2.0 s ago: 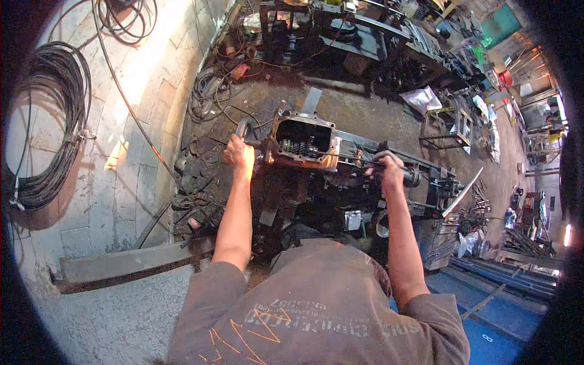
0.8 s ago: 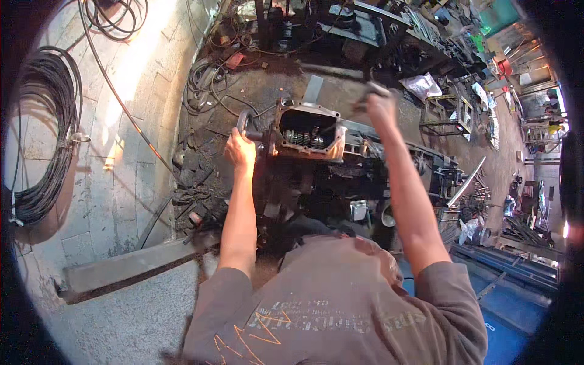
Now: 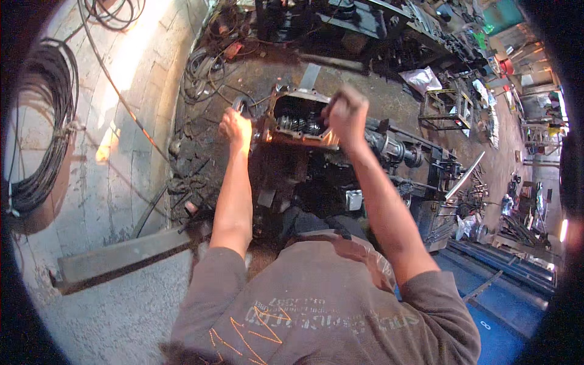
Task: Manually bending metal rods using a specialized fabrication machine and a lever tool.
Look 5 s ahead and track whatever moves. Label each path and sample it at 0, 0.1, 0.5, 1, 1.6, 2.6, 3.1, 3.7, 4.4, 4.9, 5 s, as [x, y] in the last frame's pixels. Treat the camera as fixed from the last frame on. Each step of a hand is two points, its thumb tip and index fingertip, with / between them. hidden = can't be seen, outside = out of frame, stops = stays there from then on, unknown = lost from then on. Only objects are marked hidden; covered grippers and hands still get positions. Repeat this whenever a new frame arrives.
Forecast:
thin dark pry rod: [328, 109] [346, 92] [378, 132] [383, 136] [422, 171] [419, 159] [396, 182] [391, 180] hidden hidden hidden
thin metal control lever: hidden hidden hidden hidden [326, 182] hidden hidden hidden [387, 190] stops
left hand: [239, 118]/[234, 116] [241, 117]/[235, 117] [240, 115]/[233, 117] [236, 128]/[227, 126] [300, 185]/[302, 182] [368, 214]/[360, 210] [372, 209]/[372, 210] [367, 190]/[373, 197] [357, 210]/[364, 201] [409, 213]/[406, 209] [411, 213]/[409, 209]
right hand: [344, 99]/[337, 100] [354, 78]/[346, 76] [384, 124]/[382, 123] [391, 132]/[389, 129] [434, 168]/[432, 169] [428, 151]/[427, 155] [397, 186]/[398, 186] [388, 196]/[387, 192] [427, 225]/[422, 222] [426, 196]/[427, 196] [424, 194]/[425, 196]

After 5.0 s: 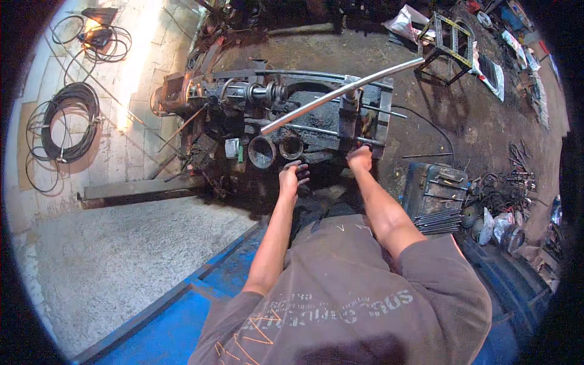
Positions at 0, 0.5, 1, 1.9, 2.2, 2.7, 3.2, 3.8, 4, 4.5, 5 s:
long shiny steel lever bar: [344, 89] [344, 89] [344, 89] [344, 89] [344, 89] [344, 89] [344, 89] [344, 89] [344, 89] [318, 103] [309, 89]
small hand brush: [356, 146] [343, 160] [331, 111] [327, 111] [327, 109] [312, 120] [360, 155] [374, 153] [374, 153] hidden hidden
left hand: [295, 165]/[300, 162] [278, 158]/[286, 157] [278, 160]/[285, 157] [281, 167]/[287, 163] [282, 168]/[287, 164] [283, 171]/[288, 168] [300, 180]/[303, 180] [314, 152]/[320, 152] [325, 145]/[330, 146] [328, 135]/[324, 142] [309, 140]/[321, 144]
right hand: [354, 149]/[361, 152] [352, 164]/[353, 165] [330, 120]/[333, 117] [333, 123]/[335, 123] [332, 124]/[333, 121] [325, 129]/[326, 128] [363, 159]/[359, 163] [384, 167]/[386, 175] [429, 104]/[433, 104] [384, 84]/[392, 71] [368, 80]/[377, 67]

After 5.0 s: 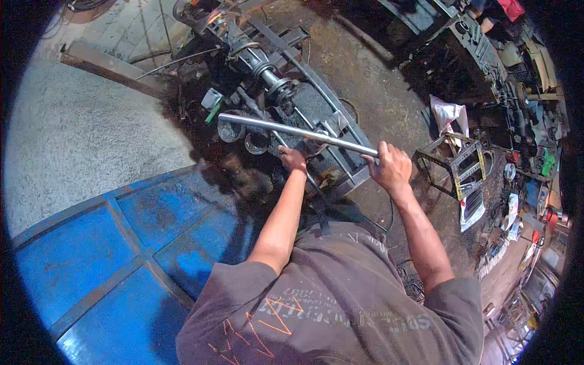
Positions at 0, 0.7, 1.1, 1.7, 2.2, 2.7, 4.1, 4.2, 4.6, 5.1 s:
long shiny steel lever bar: [303, 133] [291, 118] [287, 118] [293, 122] [300, 120] [302, 121] [297, 114] stops
left hand: [277, 146]/[285, 153] [271, 141]/[277, 146] [268, 143]/[274, 144] [271, 139]/[273, 144] [268, 141]/[277, 143] [269, 137]/[276, 142] [219, 145]/[222, 144] [214, 138]/[214, 139] [221, 120]/[213, 119] [222, 117]/[218, 111]
right hand: [363, 156]/[382, 153] [352, 146]/[372, 144] [351, 147]/[368, 143] [345, 146]/[363, 143] [346, 145]/[364, 141] [344, 141]/[362, 138] [365, 129]/[367, 125] [365, 129]/[366, 125] [367, 135]/[369, 131] [367, 137]/[368, 134]

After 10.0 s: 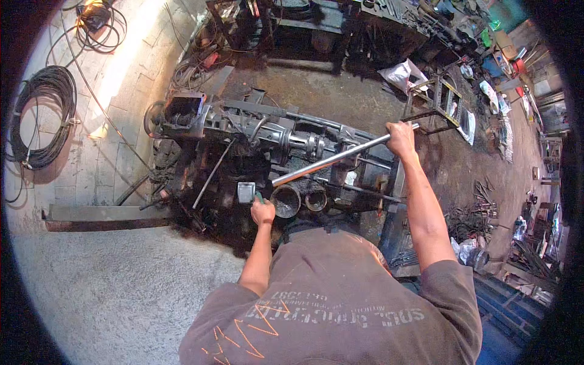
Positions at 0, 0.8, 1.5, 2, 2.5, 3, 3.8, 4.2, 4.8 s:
long shiny steel lever bar: [347, 154] [346, 155] [345, 155] [345, 154] [344, 155] [344, 155] [343, 155] [343, 154] [340, 143]
left hand: [266, 200]/[260, 197] [266, 199]/[261, 197] [266, 200]/[259, 198] [266, 200]/[259, 197] [266, 201]/[261, 199] [267, 199]/[260, 198] [266, 200]/[260, 197] [264, 198]/[259, 197] [265, 205]/[266, 216]

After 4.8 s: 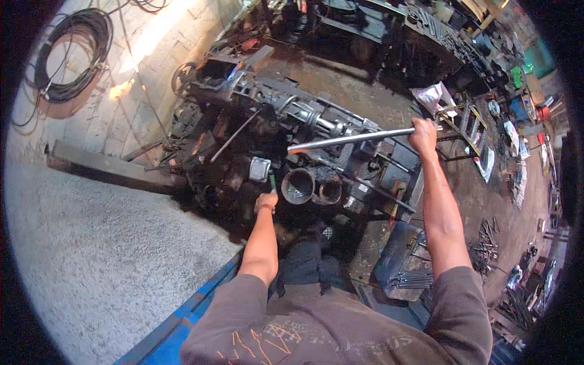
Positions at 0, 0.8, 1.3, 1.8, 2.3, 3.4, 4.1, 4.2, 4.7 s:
thin dark pry rod: [286, 104] [271, 136] [276, 102] [251, 102] [257, 96] [272, 82] [270, 92] [280, 89] [282, 92]
thin metal control lever: [235, 135] [173, 139] hidden hidden hidden hidden hidden hidden hidden
left hand: [272, 190]/[271, 201] [196, 156]/[199, 159] [177, 78]/[175, 79] [188, 79]/[186, 79] [186, 82]/[183, 81] stops
right hand: [413, 130]/[414, 127] [238, 156]/[238, 130] [218, 76]/[218, 78] [207, 79]/[206, 77] [210, 72]/[210, 72] [238, 54]/[242, 55] [232, 70]/[227, 76] [242, 61]/[236, 67] [237, 65]/[239, 70]

